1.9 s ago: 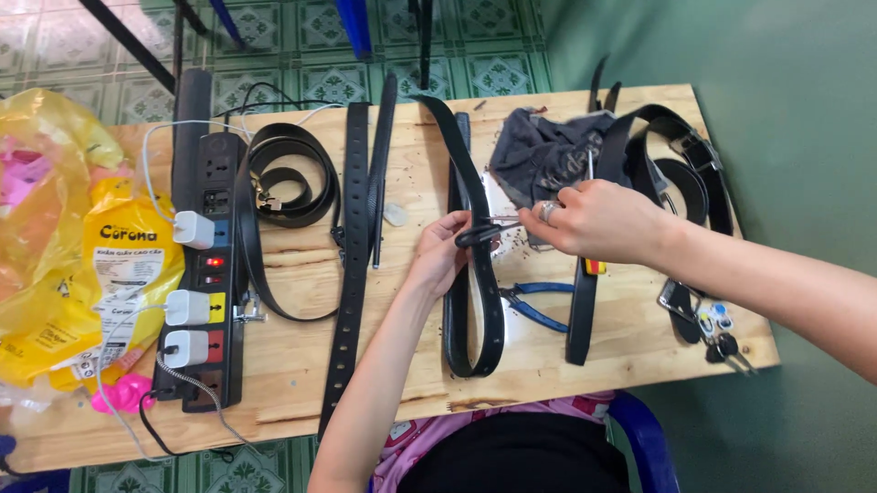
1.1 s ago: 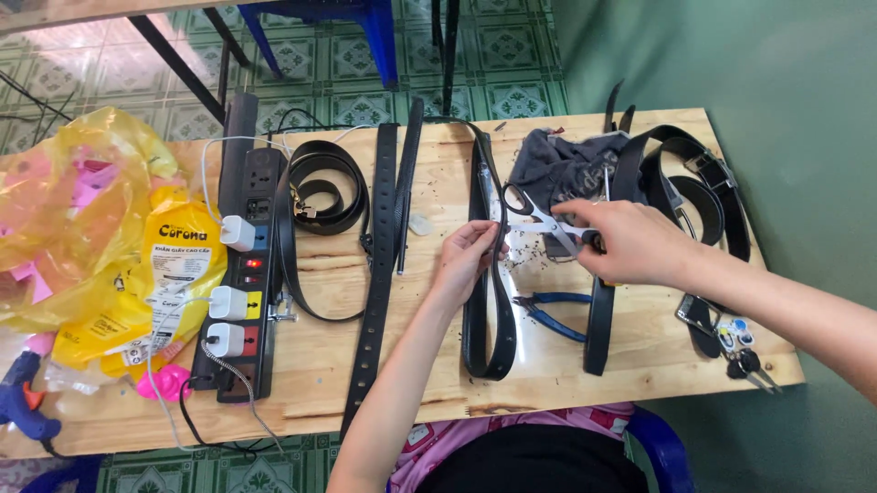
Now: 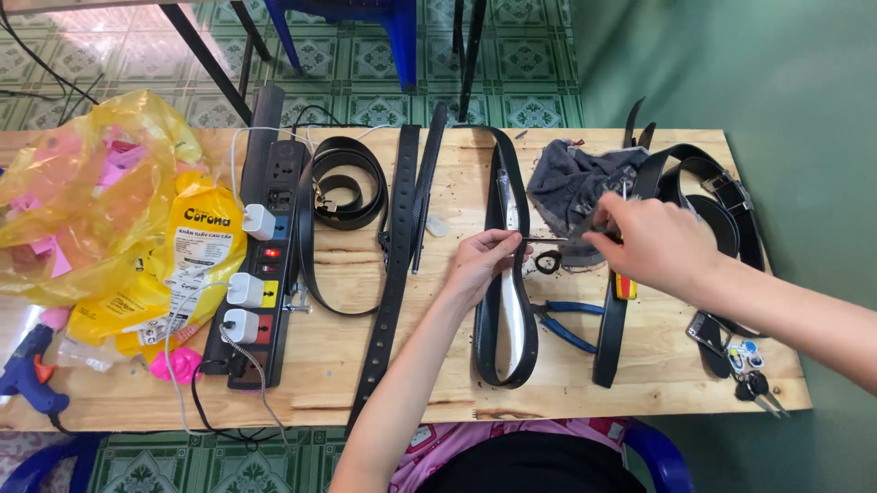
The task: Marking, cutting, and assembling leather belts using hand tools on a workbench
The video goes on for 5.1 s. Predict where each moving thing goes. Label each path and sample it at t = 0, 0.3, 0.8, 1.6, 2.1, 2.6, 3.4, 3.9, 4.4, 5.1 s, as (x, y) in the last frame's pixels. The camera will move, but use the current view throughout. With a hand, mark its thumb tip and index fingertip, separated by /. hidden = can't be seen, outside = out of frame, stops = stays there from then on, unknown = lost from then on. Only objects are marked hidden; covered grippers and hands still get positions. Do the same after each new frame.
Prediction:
right hand: (600, 238)/(604, 224) (602, 239)/(583, 240) (617, 233)/(573, 227) (629, 262)/(571, 239) (588, 250)/(589, 249) (580, 245)/(594, 231) (588, 246)/(580, 269) (618, 260)/(574, 232) (596, 249)/(586, 241) (597, 244)/(605, 218)

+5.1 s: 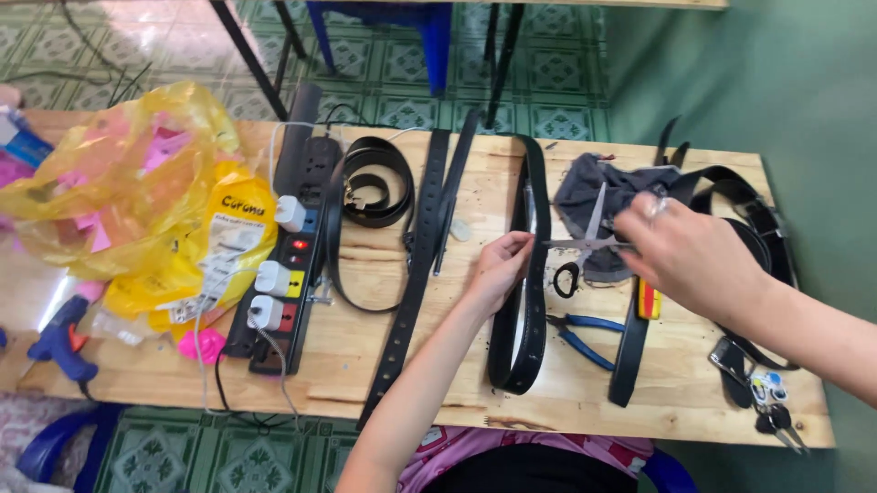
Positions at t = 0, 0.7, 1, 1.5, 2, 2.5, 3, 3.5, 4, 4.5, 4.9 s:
black-handled scissors: (588, 244) (583, 242) (585, 245) (582, 238) (582, 247) (586, 243) (596, 249) (583, 248) (568, 251) (584, 246) (592, 257)
left hand: (535, 243)/(537, 240) (530, 242)/(533, 236) (531, 235)/(534, 235) (532, 236)/(535, 237) (535, 235)/(536, 238) (537, 248)/(542, 242) (540, 247)/(543, 240) (539, 249)/(546, 243) (532, 238)/(540, 247) (540, 248)/(546, 241) (549, 258)/(553, 257)
right hand: (623, 258)/(633, 232) (617, 249)/(594, 238) (599, 269)/(592, 236) (605, 247)/(603, 251) (608, 259)/(605, 235) (603, 248)/(635, 249) (614, 247)/(610, 265) (643, 263)/(601, 246) (615, 269)/(584, 263) (636, 268)/(604, 260) (626, 280)/(607, 257)

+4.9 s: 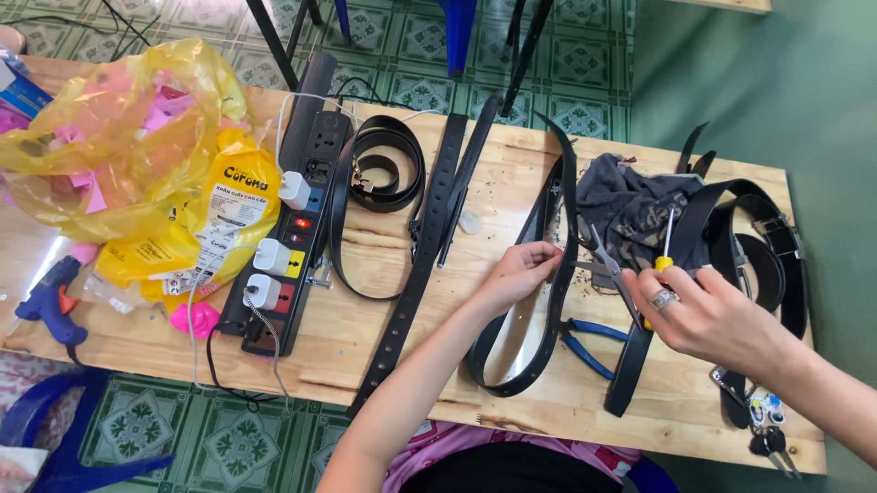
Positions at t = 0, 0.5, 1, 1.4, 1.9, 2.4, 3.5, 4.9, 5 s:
black leather belt strap: (560, 285) (555, 285) (570, 269) (574, 276) (568, 286) (568, 288) (566, 278) stops
black-handled scissors: (611, 268) (600, 268) (620, 265) (627, 274) (625, 283) (628, 285) (623, 275) (614, 264) (611, 263)
left hand: (562, 262)/(566, 262) (553, 253)/(560, 258) (548, 237)/(555, 251) (572, 273)/(576, 253) (569, 279)/(572, 259) (570, 281)/(574, 261) (564, 265)/(571, 244) (560, 257)/(566, 239) (557, 256)/(565, 239)
right hand: (645, 296)/(628, 270) (637, 288)/(614, 270) (662, 289)/(639, 272) (668, 294)/(641, 281) (647, 304)/(640, 285) (658, 268)/(653, 274) (676, 276)/(634, 261) (649, 301)/(635, 264) (662, 290)/(632, 266)

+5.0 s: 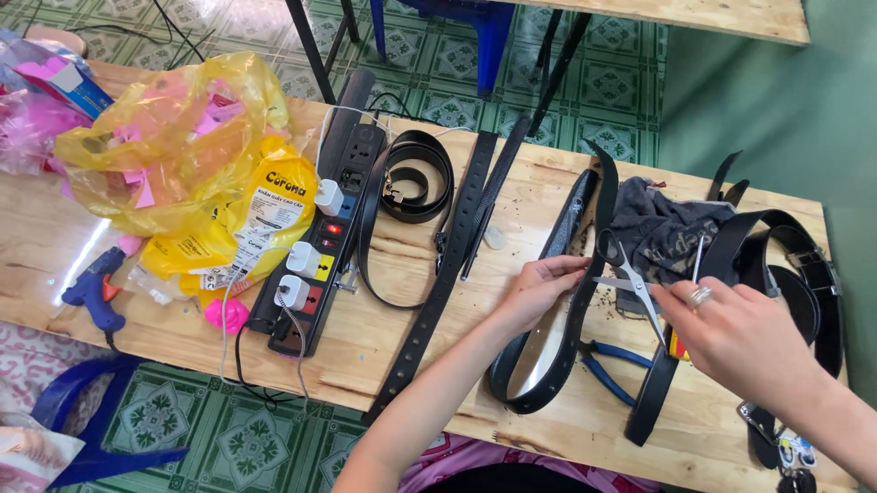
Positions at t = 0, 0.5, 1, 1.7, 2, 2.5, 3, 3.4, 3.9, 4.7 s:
black-handled scissors: (637, 285) (629, 284) (641, 280) (642, 286) (636, 287) (651, 286) (651, 284) (649, 287) (649, 289) (657, 314)
left hand: (581, 276)/(590, 259) (581, 272)/(590, 259) (583, 271)/(590, 258) (578, 270)/(587, 253) (576, 267)/(586, 252) (579, 274)/(594, 255) (585, 280)/(593, 256) (582, 281)/(592, 256) (578, 286)/(589, 258) (592, 305)/(598, 261)
right hand: (689, 315)/(659, 289) (658, 307)/(646, 293) (656, 290)/(664, 276) (676, 300)/(694, 287) (719, 297)/(694, 289) (732, 293)/(699, 264) (721, 286)/(700, 261) (723, 286)/(693, 270) (697, 311)/(700, 289) (667, 341)/(652, 312)

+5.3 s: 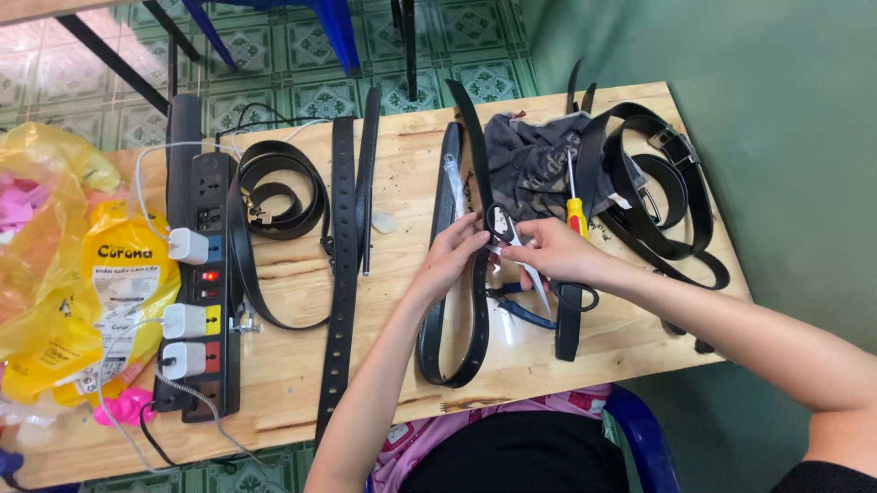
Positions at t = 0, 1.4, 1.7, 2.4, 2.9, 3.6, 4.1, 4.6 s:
black leather belt strap: (480, 267) (466, 238) (467, 234) (469, 232) (477, 239) (477, 245) (482, 243) (488, 241)
black-handled scissors: (522, 256) (525, 190) stops
left hand: (492, 234)/(489, 211) (470, 228)/(468, 210) (466, 222)/(469, 207) (463, 224)/(471, 212) (471, 235)/(483, 219) (475, 226)/(484, 207) (480, 231)/(487, 213) (486, 236)/(493, 218)
right hand: (501, 255)/(503, 256) (543, 183)/(554, 151) (507, 224)/(499, 223) (491, 250)/(484, 246) (490, 248)/(486, 247) (494, 240)/(484, 237) (486, 240)/(480, 239) (493, 245)/(490, 245)

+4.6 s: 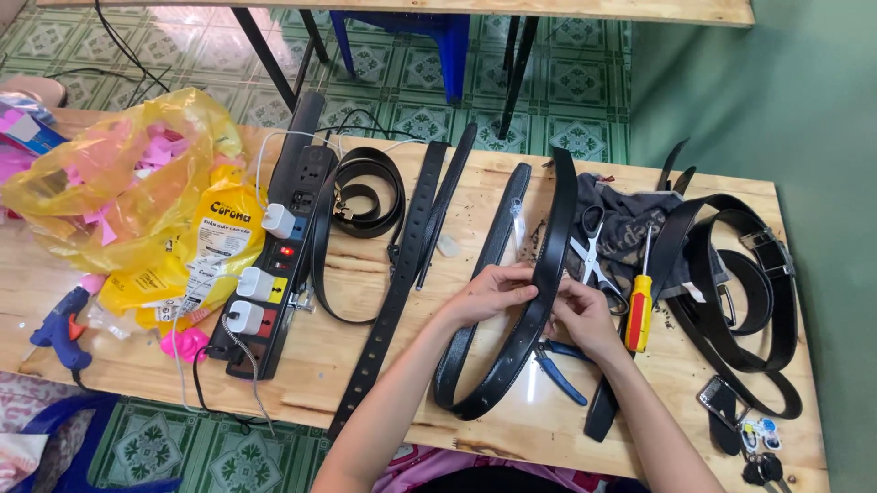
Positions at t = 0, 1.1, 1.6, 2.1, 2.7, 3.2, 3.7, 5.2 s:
black leather belt strap: (543, 294) (529, 305) (474, 298) (489, 204) (462, 273) (438, 251) (446, 254) (492, 213)
left hand: (544, 290)/(555, 275) (533, 294)/(539, 278) (481, 273)/(493, 262) (351, 172)/(313, 110) (469, 387)/(493, 379) (457, 177)/(457, 154) (443, 146)/(437, 139) (430, 177)/(441, 148)
right hand: (546, 300)/(543, 299) (547, 315)/(542, 315) (553, 312)/(549, 277) (591, 141)/(588, 138) (541, 174)/(546, 144) (570, 244)/(557, 231) (475, 222)/(481, 230) (436, 361)/(451, 371)

